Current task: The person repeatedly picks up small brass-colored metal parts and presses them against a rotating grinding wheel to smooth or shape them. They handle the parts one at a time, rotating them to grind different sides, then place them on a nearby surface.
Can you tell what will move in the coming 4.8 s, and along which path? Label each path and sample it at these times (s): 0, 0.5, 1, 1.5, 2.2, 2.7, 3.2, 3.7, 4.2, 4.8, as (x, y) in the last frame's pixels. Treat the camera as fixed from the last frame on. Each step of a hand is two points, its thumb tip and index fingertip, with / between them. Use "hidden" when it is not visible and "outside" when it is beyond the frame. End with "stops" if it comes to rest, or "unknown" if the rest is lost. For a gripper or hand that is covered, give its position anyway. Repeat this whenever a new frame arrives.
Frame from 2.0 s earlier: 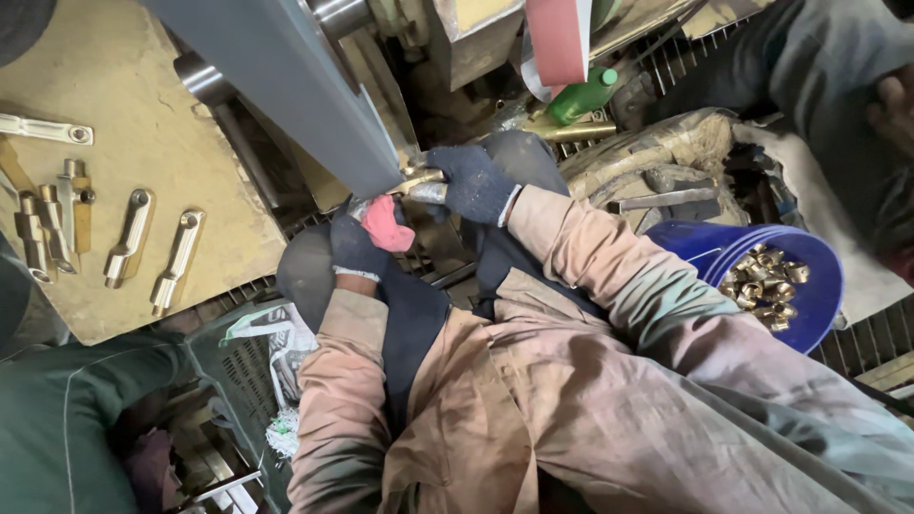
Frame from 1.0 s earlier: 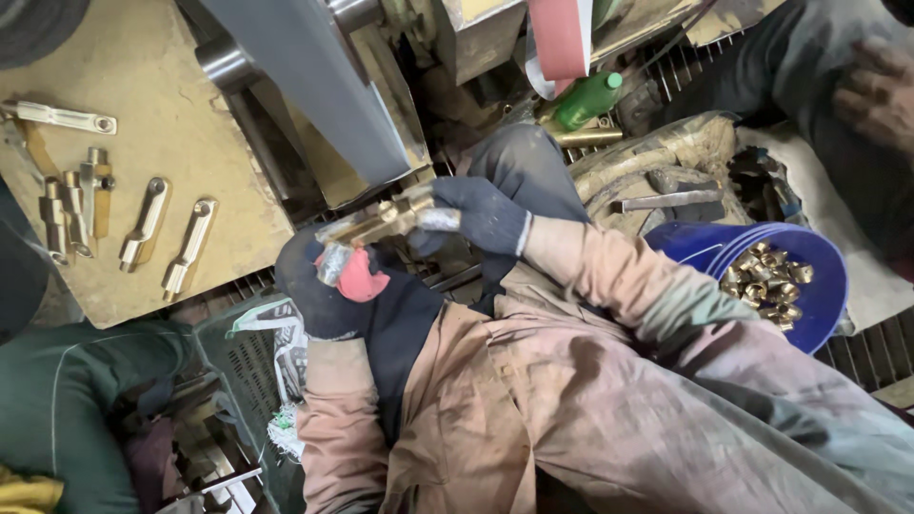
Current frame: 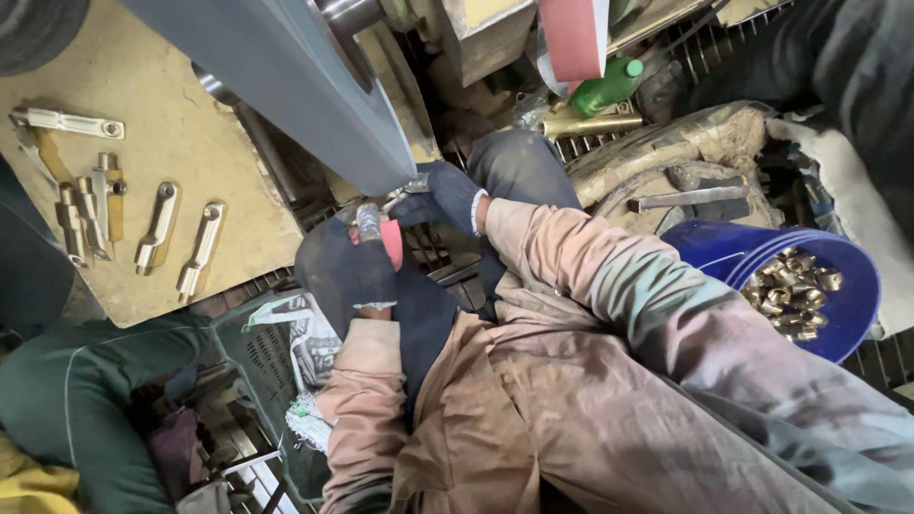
brass lever handle: (388, 200) (395, 225) (450, 258) (444, 255) (410, 181) (409, 175) (448, 235) (444, 179) (431, 176) (434, 176)
left hand: (372, 216)/(364, 223) (402, 249)/(382, 247) (430, 288)/(421, 267) (389, 277)/(383, 259) (385, 205)/(388, 206) (393, 203)/(395, 198) (398, 253)/(411, 238) (409, 198)/(423, 192) (411, 194)/(413, 186) (416, 194)/(421, 185)
right hand: (401, 181)/(384, 186) (428, 204)/(412, 200) (477, 266)/(452, 238) (473, 263)/(449, 232) (431, 176)/(421, 160) (426, 160)/(424, 159) (473, 253)/(457, 213) (465, 199)/(461, 163) (442, 184)/(438, 152) (451, 177)/(450, 148)

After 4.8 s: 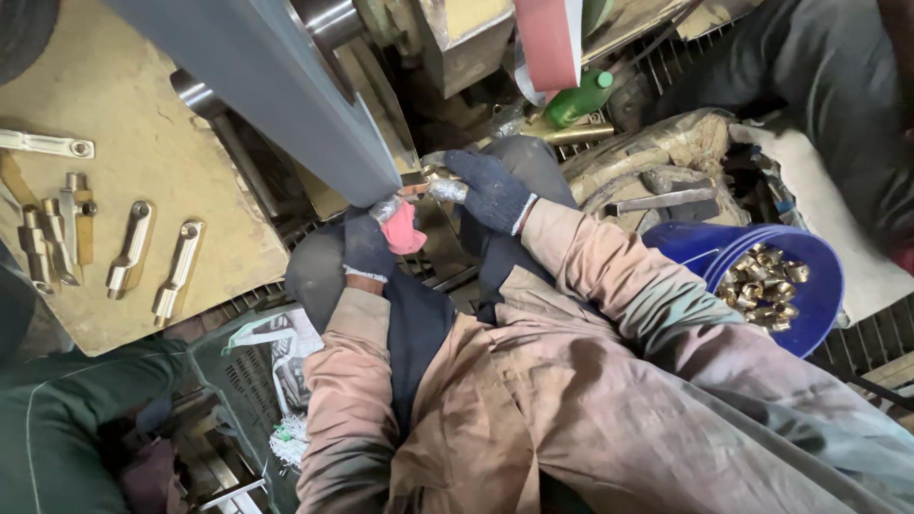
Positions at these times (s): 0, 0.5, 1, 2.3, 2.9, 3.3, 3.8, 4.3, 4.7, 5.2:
brass lever handle: (417, 187) (411, 186) (402, 189) (448, 227) (460, 275) (445, 264) (404, 218) (405, 222) (409, 232) (384, 290)
left hand: (399, 205)/(404, 196) (394, 201)/(402, 194) (384, 202)/(395, 196) (393, 223)/(425, 226) (417, 277)/(431, 254) (419, 279)/(419, 246) (382, 222)/(386, 211) (388, 206)/(390, 202) (387, 235)/(390, 215) (376, 308)/(344, 304)
right hand: (435, 187)/(433, 159) (433, 181)/(429, 164) (415, 179)/(412, 169) (471, 256)/(465, 214) (496, 309)/(479, 255) (468, 300)/(457, 261) (413, 257)/(410, 230) (414, 251)/(407, 237) (423, 268)/(413, 243) (433, 280)/(416, 256)

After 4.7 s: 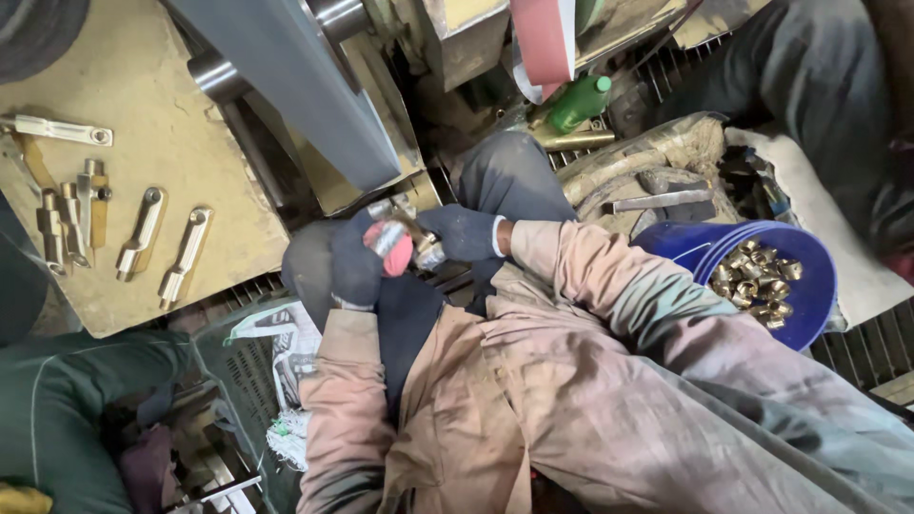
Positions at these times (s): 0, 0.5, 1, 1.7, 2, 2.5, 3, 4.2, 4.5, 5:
brass lever handle: (410, 226) (387, 275) (272, 382) (353, 403) (342, 406) (324, 353) stops
brass lever handle: hidden hidden hidden hidden hidden hidden (128, 205) (128, 205) (136, 198) (74, 261)
left hand: (387, 225)/(391, 207) (374, 294)/(342, 288) (270, 382)/(260, 381) (350, 407)/(348, 419) (328, 409)/(334, 414) (291, 384)/(288, 376) (157, 272)/(123, 268) (131, 200)/(112, 196) (144, 199)/(120, 196) (67, 278)/(47, 274)
right hand: (423, 260)/(413, 236) (431, 272)/(415, 248) (438, 259)/(423, 236) (441, 251)/(431, 234) (437, 251)/(429, 234) (435, 250)/(426, 234) (434, 254)/(430, 238) (434, 258)/(428, 241) (433, 256)/(427, 241) (434, 247)/(430, 237)

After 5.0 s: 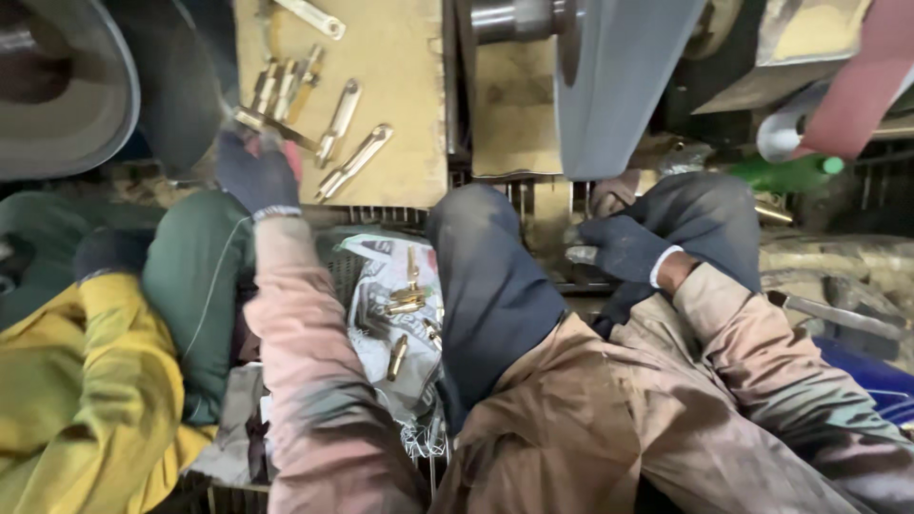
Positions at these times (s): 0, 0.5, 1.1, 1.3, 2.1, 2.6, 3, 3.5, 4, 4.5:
brass lever handle: (271, 128) (467, 236) (593, 252) (596, 226) (587, 178) (587, 175) (585, 180) (588, 179) (574, 184) (571, 233)
left hand: (264, 141)/(251, 131) (424, 249)/(426, 224) (537, 271)/(541, 245) (539, 245)/(542, 228) (553, 196)/(556, 186) (552, 196)/(556, 185) (544, 206)/(547, 195) (558, 197)/(561, 186) (568, 201)/(572, 191) (520, 238)/(528, 226)
right hand: (574, 254)/(571, 241) (569, 277)/(553, 245) (627, 269)/(616, 233) (640, 237)/(628, 206) (633, 165)/(624, 158) (630, 162)/(625, 158) (638, 185)/(630, 165) (635, 179)/(633, 165) (610, 188)/(634, 169) (622, 254)/(627, 221)

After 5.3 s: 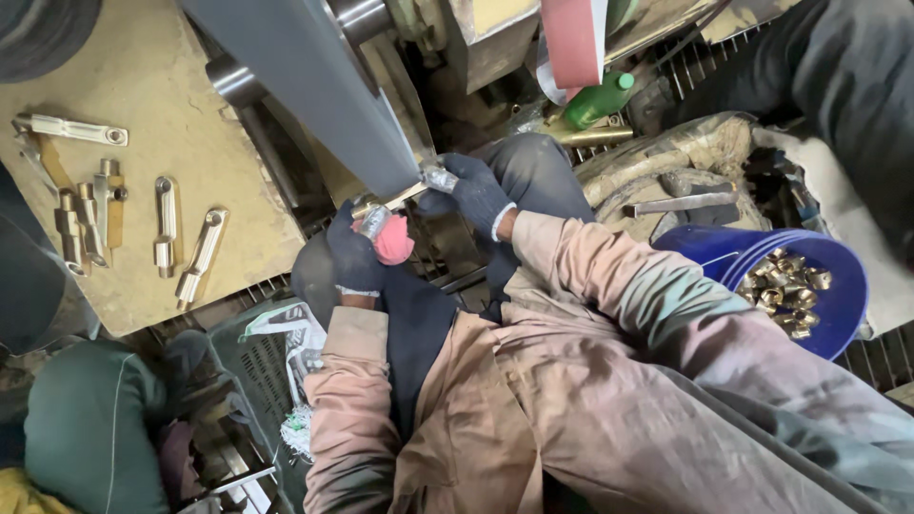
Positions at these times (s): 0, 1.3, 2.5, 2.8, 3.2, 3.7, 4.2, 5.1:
brass lever handle: (397, 197) (475, 253) (424, 183) (419, 183) (421, 182) (419, 185) (409, 242) (379, 209)
left hand: (363, 214)/(372, 197) (453, 299)/(444, 263) (376, 212)/(384, 198) (377, 208)/(391, 198) (395, 202)/(403, 193) (416, 201)/(416, 194) (383, 263)/(380, 254) (401, 225)/(390, 214)
right hand: (431, 173)/(422, 173) (480, 234)/(461, 249) (441, 183)/(428, 166) (434, 180)/(423, 164) (431, 188)/(425, 169) (423, 197)/(434, 169) (449, 249)/(431, 217) (404, 191)/(390, 188)

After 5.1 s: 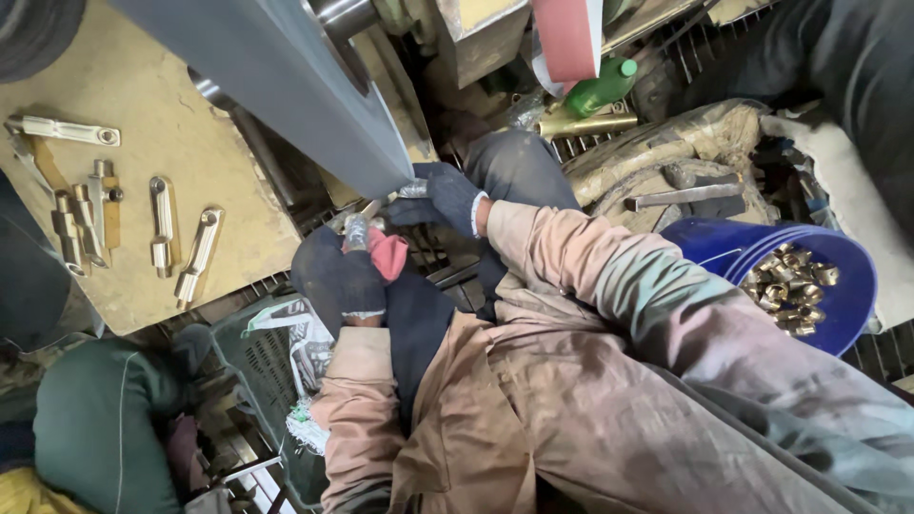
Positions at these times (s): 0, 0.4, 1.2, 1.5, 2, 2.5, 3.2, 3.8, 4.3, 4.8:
brass lever handle: (374, 207) (384, 198) (449, 275) (434, 247) (414, 181) (411, 176) (450, 225) (442, 177) (425, 178) (427, 175)
left hand: (396, 223)/(385, 212) (385, 217)/(380, 206) (429, 303)/(395, 268) (394, 278)/(395, 256) (382, 210)/(391, 195) (387, 203)/(395, 191) (394, 242)/(402, 231) (405, 184)/(419, 182) (381, 179)/(399, 173) (395, 184)/(406, 175)
right hand: (399, 188)/(385, 185) (399, 186)/(382, 187) (478, 281)/(452, 247) (470, 253)/(446, 221) (434, 176)/(423, 163) (429, 163)/(425, 156) (476, 246)/(463, 209) (458, 190)/(452, 161) (431, 181)/(427, 157) (437, 180)/(436, 153)

